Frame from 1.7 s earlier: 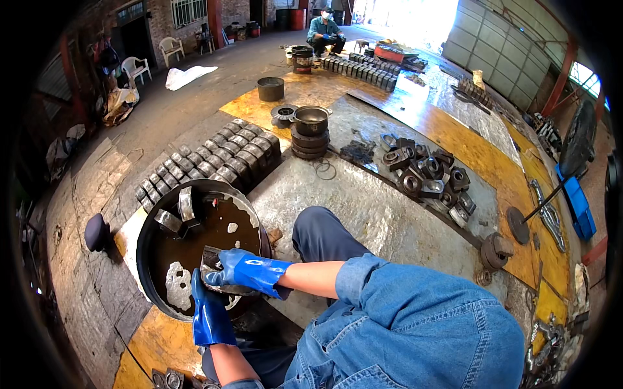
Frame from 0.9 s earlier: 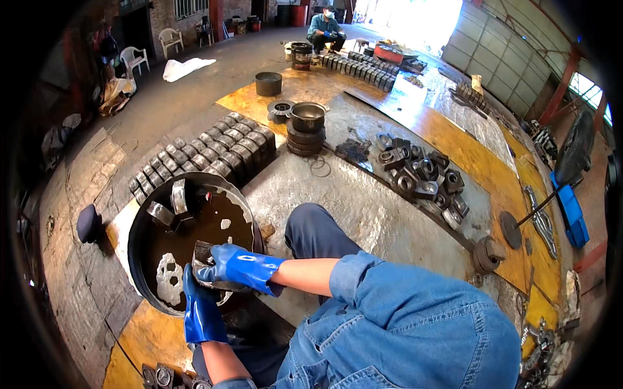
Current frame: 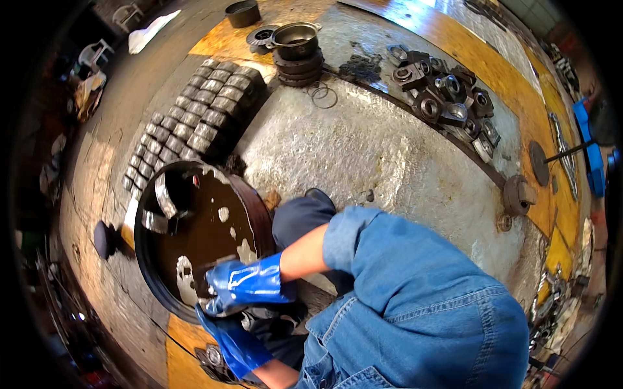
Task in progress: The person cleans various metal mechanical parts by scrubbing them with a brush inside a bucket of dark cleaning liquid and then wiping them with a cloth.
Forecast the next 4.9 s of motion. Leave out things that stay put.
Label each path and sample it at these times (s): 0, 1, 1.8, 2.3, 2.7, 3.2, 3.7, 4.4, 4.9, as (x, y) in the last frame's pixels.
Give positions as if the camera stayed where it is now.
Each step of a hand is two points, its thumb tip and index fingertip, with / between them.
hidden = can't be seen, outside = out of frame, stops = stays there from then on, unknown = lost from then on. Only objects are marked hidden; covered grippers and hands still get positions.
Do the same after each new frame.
left hand: (195, 306)/(204, 290) (248, 93)/(258, 101) (228, 263)/(231, 270) (230, 268)/(230, 273) (230, 271)/(229, 273) (228, 272)/(226, 273) (231, 272)/(229, 276) (239, 276)/(232, 278) (233, 282)/(235, 287)
right hand: (213, 308)/(224, 293) (432, 64)/(435, 63) (405, 191)/(407, 196) (235, 241)/(229, 230) (404, 31)/(407, 29) (436, 24)/(432, 20) (235, 234)/(238, 230) (240, 247)/(236, 237) (238, 248)/(222, 233)

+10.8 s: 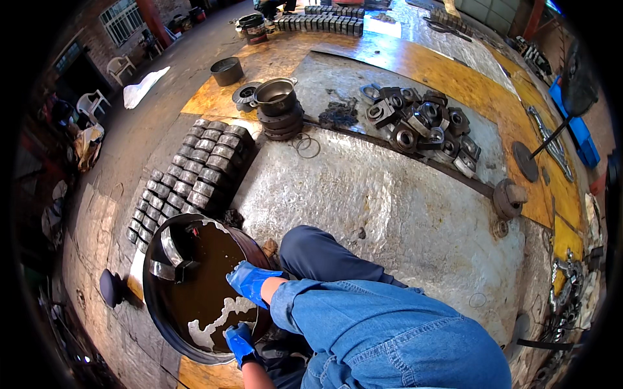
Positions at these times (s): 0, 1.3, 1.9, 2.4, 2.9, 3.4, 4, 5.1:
square metal bearing housing: (163, 271) (163, 271) (171, 269) (186, 283) (219, 302) (222, 304) (220, 315) (210, 301)
left hand: (243, 321)/(244, 326) (171, 286)/(175, 286) (165, 271)/(167, 267) (172, 285)/(181, 277) (202, 297)/(215, 292) (216, 312)/(219, 307) (212, 305)/(222, 304) (223, 295)/(201, 301)

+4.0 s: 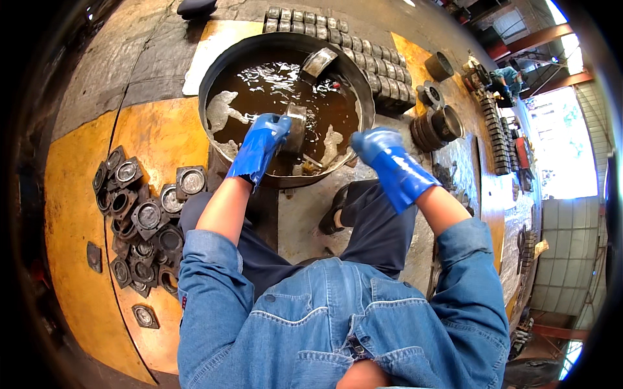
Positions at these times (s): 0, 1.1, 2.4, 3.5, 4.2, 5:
square metal bearing housing: (293, 129) (307, 113) (273, 113) stops
thin metal pick: hidden (330, 114) (294, 130) (290, 141) (288, 146) hidden
left hand: (295, 117)/(294, 127) (307, 126)/(283, 102) (267, 115)/(257, 122) (267, 116)/(262, 124) (264, 116)/(259, 123) (266, 107)/(269, 116)
right hand: (361, 147)/(361, 143) (337, 130)/(334, 127) (309, 139)/(306, 138) (308, 148)/(305, 149) (310, 160)/(305, 155) (339, 168)/(344, 165)

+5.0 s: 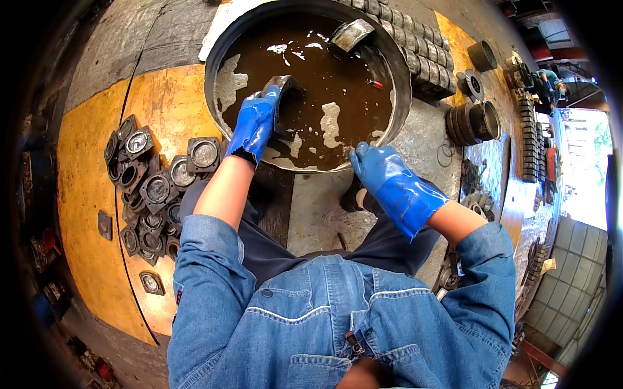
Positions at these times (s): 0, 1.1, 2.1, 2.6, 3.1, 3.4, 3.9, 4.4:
square metal bearing housing: (283, 101) (277, 105) (280, 104) (274, 106) (279, 108) (279, 106) (266, 110) (256, 115)
brush with red-tipped handle: (376, 85) (335, 78) (310, 83) (329, 92) (300, 127) (325, 112) (292, 107) (287, 92)
left hand: (278, 86)/(282, 94) (263, 110)/(263, 91) (256, 103)/(253, 92) (252, 106)/(254, 89) (261, 91)/(255, 96) (252, 102)/(249, 92) (244, 104)/(241, 95) (235, 116)/(238, 99)
right hand: (358, 160)/(364, 156) (344, 72)/(337, 71) (305, 85)/(298, 83) (339, 85)/(332, 85) (299, 121)/(295, 124) (328, 106)/(322, 115) (302, 107)/(295, 101) (278, 93)/(274, 98)

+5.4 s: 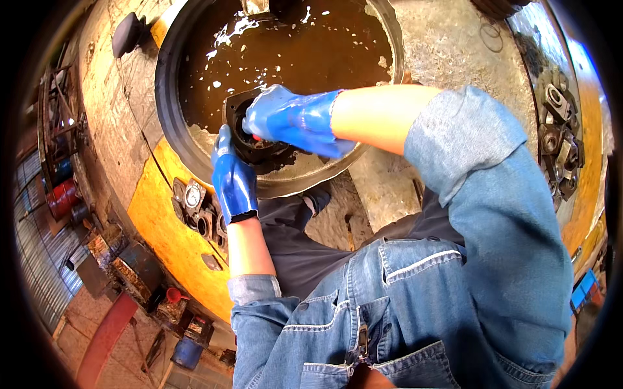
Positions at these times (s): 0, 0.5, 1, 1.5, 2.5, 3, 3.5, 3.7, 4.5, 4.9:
square metal bearing housing: (253, 128) (250, 129) (250, 132) (252, 126) (258, 114) (256, 116) (254, 109) (255, 111) (254, 113) (255, 120)
brush with red-tipped handle: (255, 132) (260, 111) (259, 118) (263, 112) (271, 101) (266, 97) (256, 119) (251, 106) (264, 100) (245, 97)
left hand: (223, 131)/(238, 120) (227, 135)/(238, 126) (236, 138)/(242, 132) (229, 127)/(244, 117) (229, 112)/(239, 110) stops
right hand: (263, 129)/(266, 127) (263, 124)/(260, 106) (263, 122)/(262, 122) (282, 129)/(285, 125) (271, 101)/(269, 93) (267, 109)/(266, 103) (276, 138)/(277, 129) (271, 130)/(271, 121) (279, 84)/(267, 90) (268, 119)/(264, 114)

